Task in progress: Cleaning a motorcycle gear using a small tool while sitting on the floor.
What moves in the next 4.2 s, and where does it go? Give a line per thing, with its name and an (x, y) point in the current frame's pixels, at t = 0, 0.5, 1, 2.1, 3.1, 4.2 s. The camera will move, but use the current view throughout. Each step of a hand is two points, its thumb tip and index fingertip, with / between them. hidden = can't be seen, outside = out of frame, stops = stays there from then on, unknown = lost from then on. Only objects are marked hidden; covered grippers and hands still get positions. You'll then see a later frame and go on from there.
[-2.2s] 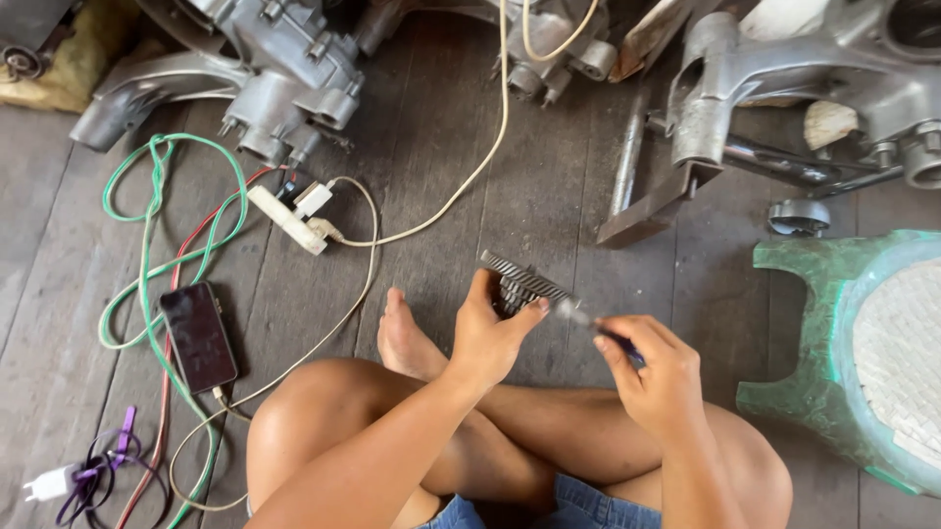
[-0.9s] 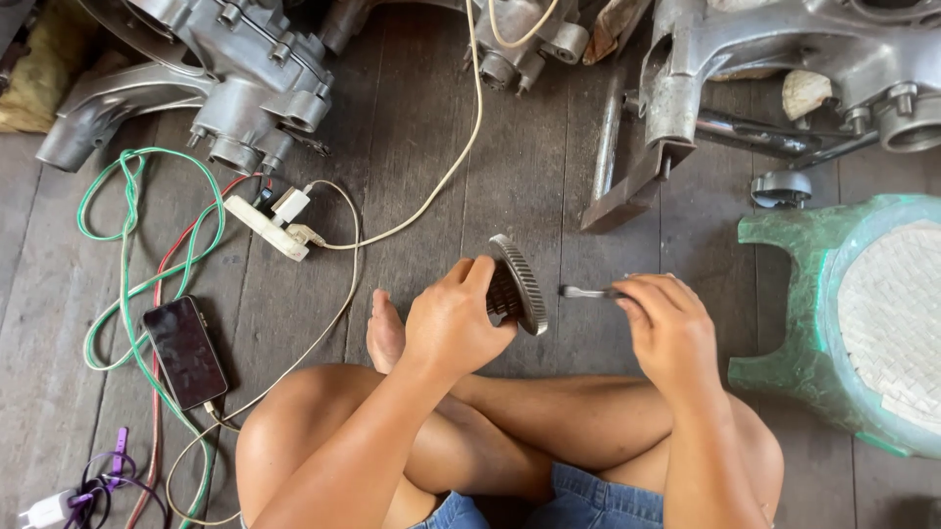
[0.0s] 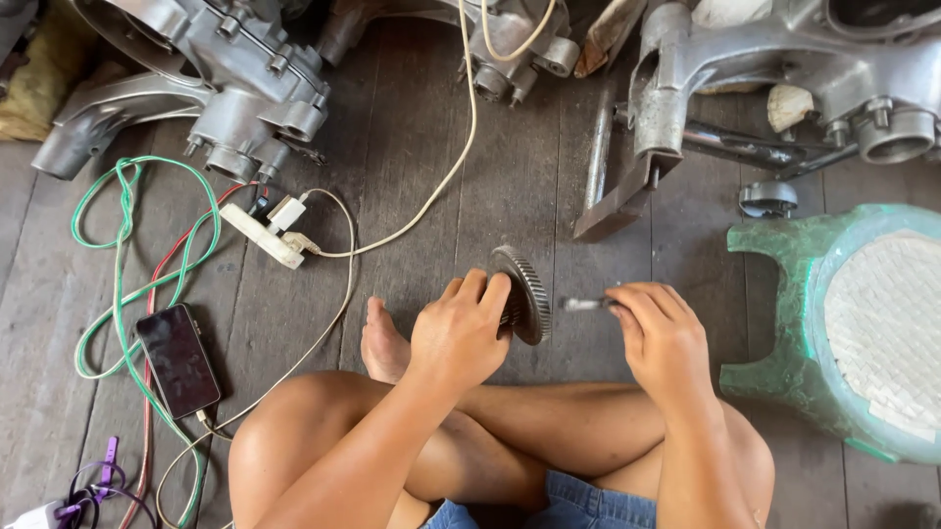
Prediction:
metal helical gear with shaft: (520, 295) (524, 297) (532, 302) (572, 380) (474, 336) (472, 329)
small dark-handled brush: (600, 303) (592, 314) (607, 315) (636, 310) (544, 371) (570, 338)
left hand: (495, 320)/(496, 299) (489, 317)/(502, 288) (493, 312)/(511, 294) (556, 385)/(570, 348) (444, 288)/(444, 314) (443, 280)/(435, 308)
right hand: (617, 301)/(607, 297) (609, 312)/(600, 306) (623, 315)/(615, 307) (610, 348)/(588, 336) (554, 377)/(540, 364) (568, 346)/(564, 340)

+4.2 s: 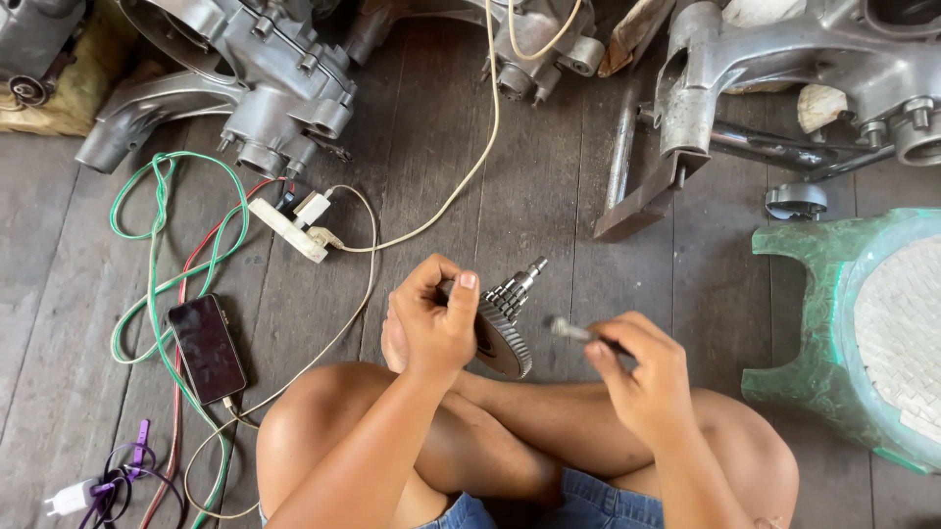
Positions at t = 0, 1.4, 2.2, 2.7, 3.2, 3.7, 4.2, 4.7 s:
metal helical gear with shaft: (494, 325) (484, 307) (544, 315) (518, 304) (518, 310) (518, 315) (516, 314) (515, 307)
small dark-handled brush: (591, 336) (594, 332) (603, 328) (546, 316) (559, 304) (544, 308) (551, 316) (556, 301)
left hand: (468, 275)/(458, 303) (422, 259)/(453, 286) (565, 342)/(570, 302) (514, 319)/(534, 300) (519, 323)/(525, 306) (514, 327)/(513, 301) stops
right hand: (589, 344)/(584, 339) (566, 350)/(556, 328) (575, 333)/(583, 310) (561, 317)/(558, 335) (566, 311)/(567, 315) (554, 314)/(553, 321) (558, 319)/(556, 327) (566, 306)/(564, 315)

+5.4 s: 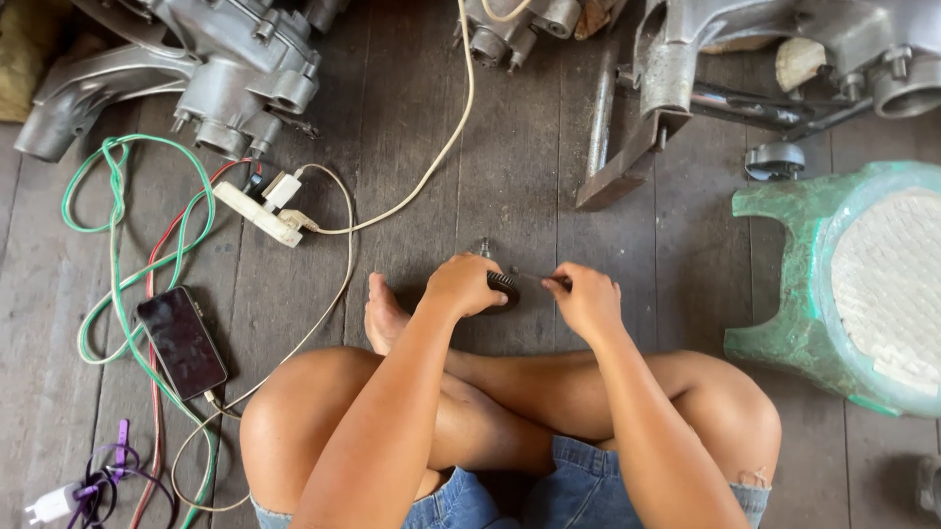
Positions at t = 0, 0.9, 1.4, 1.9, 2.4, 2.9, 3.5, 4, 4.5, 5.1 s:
small dark-handled brush: (547, 278) (546, 270) (539, 277) (544, 278) (540, 280) (536, 278) (530, 288) (537, 274) (538, 281) (520, 287)
right hand: (545, 283)/(551, 285) (552, 274)/(556, 289) (543, 277)/(549, 285) (549, 283)/(557, 295) (546, 284)/(550, 300) (540, 284)/(540, 299) (535, 290)/(540, 303) (543, 282)/(547, 296) (540, 286)/(548, 298) (529, 282)/(532, 313)

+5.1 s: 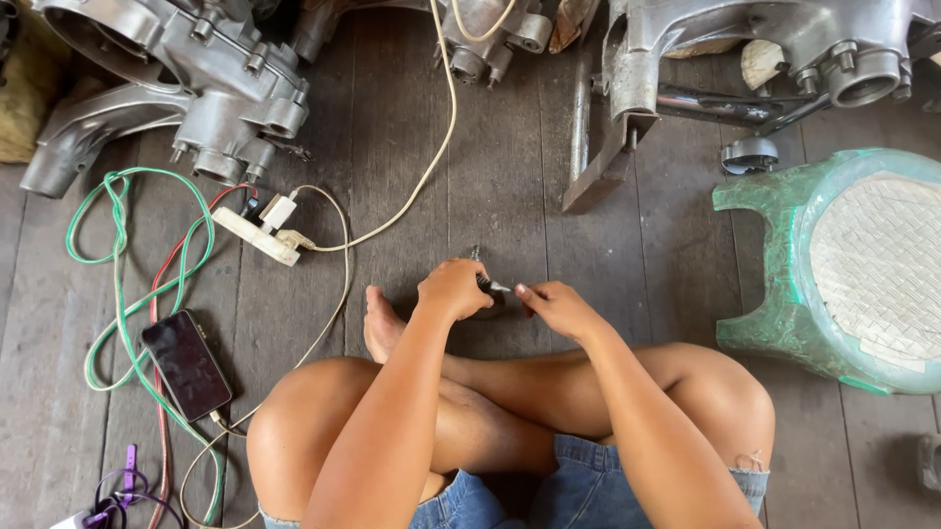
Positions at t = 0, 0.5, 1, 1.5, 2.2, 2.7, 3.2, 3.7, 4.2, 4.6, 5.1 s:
small dark-handled brush: (512, 291) (512, 286) (511, 286) (510, 286) (515, 278) (524, 272) (513, 291) (526, 279) (518, 277) stops
right hand: (520, 285)/(526, 315) (517, 281)/(519, 302) (515, 281)/(522, 307) (511, 280)/(522, 309) (521, 275)/(531, 306) (529, 272)/(530, 298) (521, 287)/(532, 308) (526, 278)/(542, 309) (522, 273)/(530, 301) (527, 279)/(543, 302) (521, 270)/(534, 297)

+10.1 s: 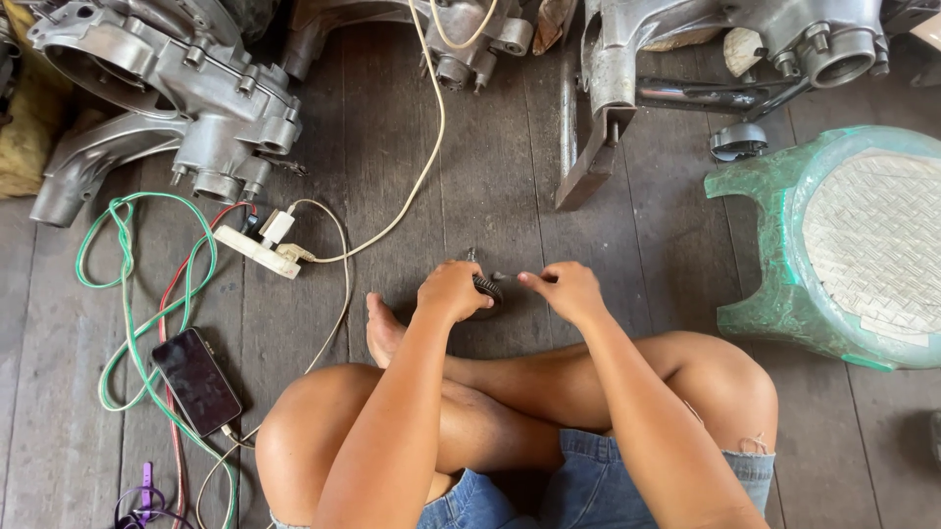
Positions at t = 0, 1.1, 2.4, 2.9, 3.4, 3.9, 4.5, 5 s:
left hand: (488, 302)/(482, 286) (484, 301)/(483, 287) (476, 299)/(481, 286) (486, 298)/(486, 285) (485, 295)/(485, 285) (476, 294)/(471, 280) (478, 292)/(464, 279) (463, 290)/(473, 275)

